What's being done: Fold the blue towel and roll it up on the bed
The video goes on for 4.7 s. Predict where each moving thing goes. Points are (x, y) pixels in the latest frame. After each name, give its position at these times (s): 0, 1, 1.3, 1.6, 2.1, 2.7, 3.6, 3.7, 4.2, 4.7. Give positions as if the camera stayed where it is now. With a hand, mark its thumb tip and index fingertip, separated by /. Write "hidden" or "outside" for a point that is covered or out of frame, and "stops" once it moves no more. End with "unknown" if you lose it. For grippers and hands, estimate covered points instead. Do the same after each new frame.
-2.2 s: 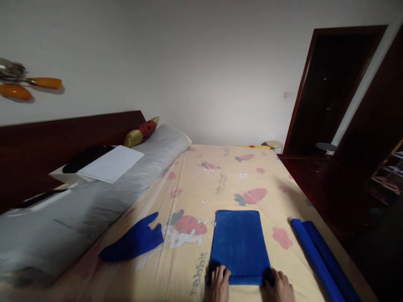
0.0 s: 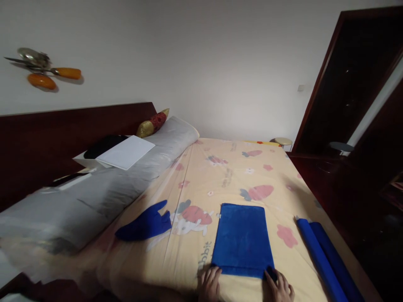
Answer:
left hand: (214, 281)/(221, 270) (207, 279)/(212, 275) (210, 271)/(213, 268) (209, 271)/(214, 266) (224, 270)/(231, 267) (220, 279)/(231, 263) (231, 268)/(239, 255) (236, 269)/(244, 256) (218, 268)/(222, 256) (215, 281)/(224, 268)
right hand: (273, 289)/(265, 271) (275, 287)/(272, 284) (275, 280)/(272, 277) (273, 280)/(271, 269) (262, 276)/(259, 273) (261, 281)/(256, 267) (253, 274)/(251, 260) (247, 274)/(244, 260) (271, 276)/(268, 262) unknown

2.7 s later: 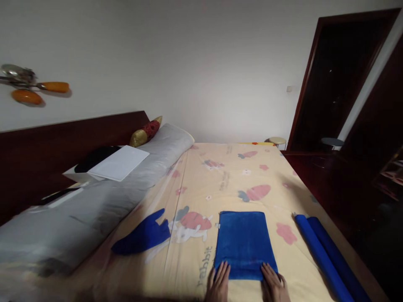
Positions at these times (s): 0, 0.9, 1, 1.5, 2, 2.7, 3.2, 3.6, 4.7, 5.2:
left hand: (223, 284)/(232, 267) (233, 272)/(240, 258) (238, 272)/(245, 258) (220, 273)/(223, 260) (217, 287)/(226, 273) (235, 265)/(242, 256) (221, 265)/(231, 253) (232, 264)/(236, 251) (224, 259)/(227, 246) unknown
right hand: (264, 282)/(258, 268) (256, 275)/(253, 261) (250, 277)/(246, 263) (273, 276)/(269, 262) unknown

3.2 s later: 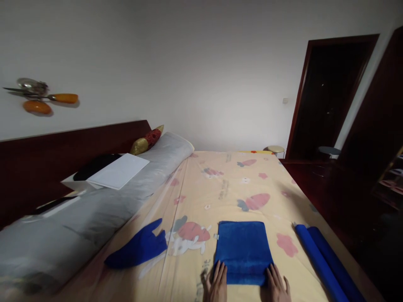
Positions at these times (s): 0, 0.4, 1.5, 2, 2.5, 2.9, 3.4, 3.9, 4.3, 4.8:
left hand: (220, 280)/(231, 266) (232, 278)/(236, 265) (224, 273)/(226, 258) unknown
right hand: (267, 284)/(263, 269) (258, 279)/(254, 268) (264, 273)/(261, 260) unknown

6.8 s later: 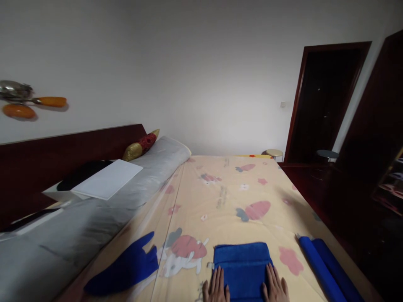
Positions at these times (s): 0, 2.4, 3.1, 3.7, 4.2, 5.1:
blue towel: (244, 273) (244, 277) (243, 269) stops
right hand: (264, 283)/(267, 268) outside/(268, 297) (253, 297)/(251, 278) (250, 271)/(246, 259) (255, 274)/(248, 258) (254, 270)/(253, 255)

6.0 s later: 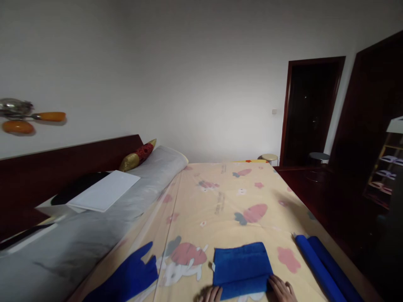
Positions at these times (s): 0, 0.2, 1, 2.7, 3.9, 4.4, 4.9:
blue towel: (242, 270) (242, 270) (245, 288) (243, 278) (246, 291) (245, 283) (245, 282)
right hand: (272, 296)/(266, 281) (272, 293)/(266, 278) (275, 298)/(270, 289) (262, 268)/(256, 256) outside outside/(251, 289) outside/(249, 292)

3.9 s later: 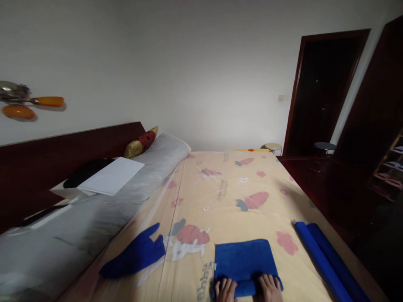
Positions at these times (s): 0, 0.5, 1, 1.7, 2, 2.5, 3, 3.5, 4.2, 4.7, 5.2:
left hand: (234, 297)/(238, 285) (236, 281)/(239, 266) (238, 287)/(241, 268) (232, 283)/(240, 269) (240, 285)/(243, 269) (237, 277)/(242, 266) (239, 284)/(243, 271) (237, 283)/(243, 269) (215, 286)/(227, 269) (226, 281)/(232, 270) (231, 280)/(231, 267)
right hand: (260, 294)/(255, 280) (256, 280)/(249, 265) (250, 287)/(247, 268) (250, 289)/(247, 273) (247, 290)/(245, 275) (248, 282)/(244, 273) (248, 282)/(243, 270) (252, 284)/(248, 269) (259, 278)/(256, 266) (260, 279)/(254, 270) (261, 277)/(259, 265)

